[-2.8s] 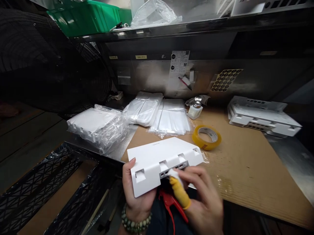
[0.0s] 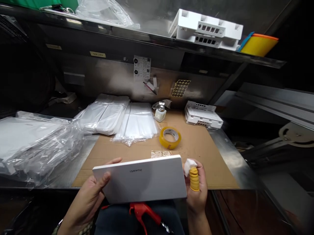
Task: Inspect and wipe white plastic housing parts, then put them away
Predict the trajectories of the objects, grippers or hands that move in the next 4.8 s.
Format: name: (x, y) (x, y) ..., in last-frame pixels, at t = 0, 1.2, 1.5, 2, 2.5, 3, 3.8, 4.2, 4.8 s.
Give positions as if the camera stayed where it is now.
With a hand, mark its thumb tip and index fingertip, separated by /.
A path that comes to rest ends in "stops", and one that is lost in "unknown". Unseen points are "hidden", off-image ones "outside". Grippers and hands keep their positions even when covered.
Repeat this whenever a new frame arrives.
white plastic housing cover: (141, 180) (140, 169) (138, 170) (142, 169) (131, 162) (127, 166) (116, 172) (113, 178) (120, 189)
small white wiping pad: (189, 166) (148, 179) (173, 155) (167, 185) (114, 212) (107, 222) (169, 158) (170, 164) (166, 139)
left hand: (106, 175)/(114, 164) (129, 192)/(138, 184) (129, 190)/(135, 184) (84, 171)/(114, 146) (113, 153)/(133, 139) (103, 156)/(127, 141) (73, 165)/(96, 145) (75, 171)/(94, 164) (72, 178)/(92, 156)
right hand: (187, 167)/(188, 162) (153, 187)/(149, 184) (171, 166)/(170, 162) (168, 192)/(165, 181) (128, 213)/(116, 205) (122, 217)/(110, 216) (181, 169)/(171, 161) (177, 170)/(168, 165) (173, 144)/(169, 138)

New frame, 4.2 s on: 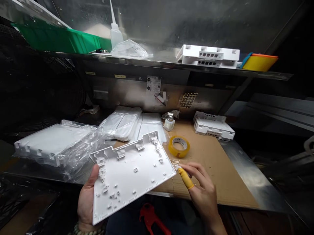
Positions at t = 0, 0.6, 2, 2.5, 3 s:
white plastic housing cover: (130, 175) (136, 185) (139, 173) hidden hidden
small white wiping pad: (179, 168) (175, 143) (167, 133) (180, 145) hidden
left hand: (102, 166)/(118, 160) (101, 171)/(116, 154) (122, 162)/(119, 147) unknown
right hand: (185, 174)/(177, 168) (181, 148)/(178, 142) (170, 141)/(167, 136) (169, 177)/(159, 171) unknown

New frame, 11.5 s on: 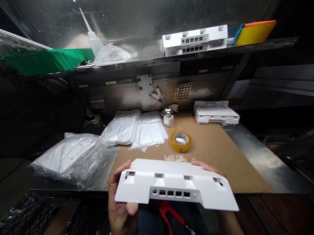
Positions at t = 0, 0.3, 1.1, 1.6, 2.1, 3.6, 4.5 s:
white plastic housing cover: (174, 184) (177, 185) (164, 171) (164, 170) (151, 169) (137, 170) (122, 175)
small white wiping pad: (181, 140) (181, 140) (181, 140) (181, 140) (181, 140) (181, 140) (171, 164)
left hand: (132, 207)/(125, 168) (139, 217)/(127, 170) (115, 156)/(138, 145) (111, 159)/(135, 143) (107, 164)/(124, 147) (93, 169)/(110, 151) (93, 194)/(95, 177)
right hand: (199, 186)/(203, 169) (207, 186)/(208, 170) (213, 179)/(208, 168) (214, 183)/(208, 173) unknown

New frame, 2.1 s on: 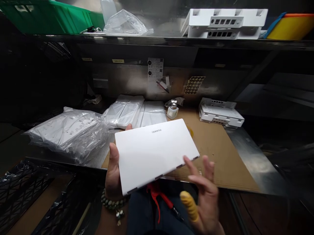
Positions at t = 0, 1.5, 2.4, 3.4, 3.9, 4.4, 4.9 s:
white plastic housing cover: (155, 153) (140, 153) (122, 156) (130, 159) (132, 158) (132, 159) hidden
small white wiping pad: (183, 133) (183, 133) (174, 152) (153, 164) (162, 165) (154, 168) (150, 176)
left hand: (112, 141)/(129, 128) (96, 144)/(114, 130) (93, 168)/(95, 154) (102, 174)/(103, 153) (98, 166)/(105, 144) (102, 172)/(104, 153) unknown

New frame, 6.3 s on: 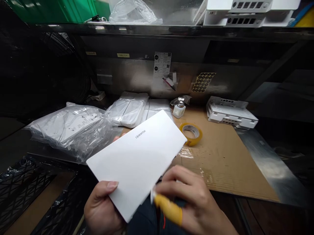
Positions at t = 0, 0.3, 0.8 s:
white plastic housing cover: (138, 162) (142, 160) (143, 157)
small white wiping pad: (153, 195) (217, 193) (190, 193)
left hand: (110, 178)/(112, 148) (108, 169)/(111, 144) (106, 172)/(113, 144)
right hand: (161, 198)/(156, 197) (218, 197)/(207, 193) (184, 191)/(185, 192)

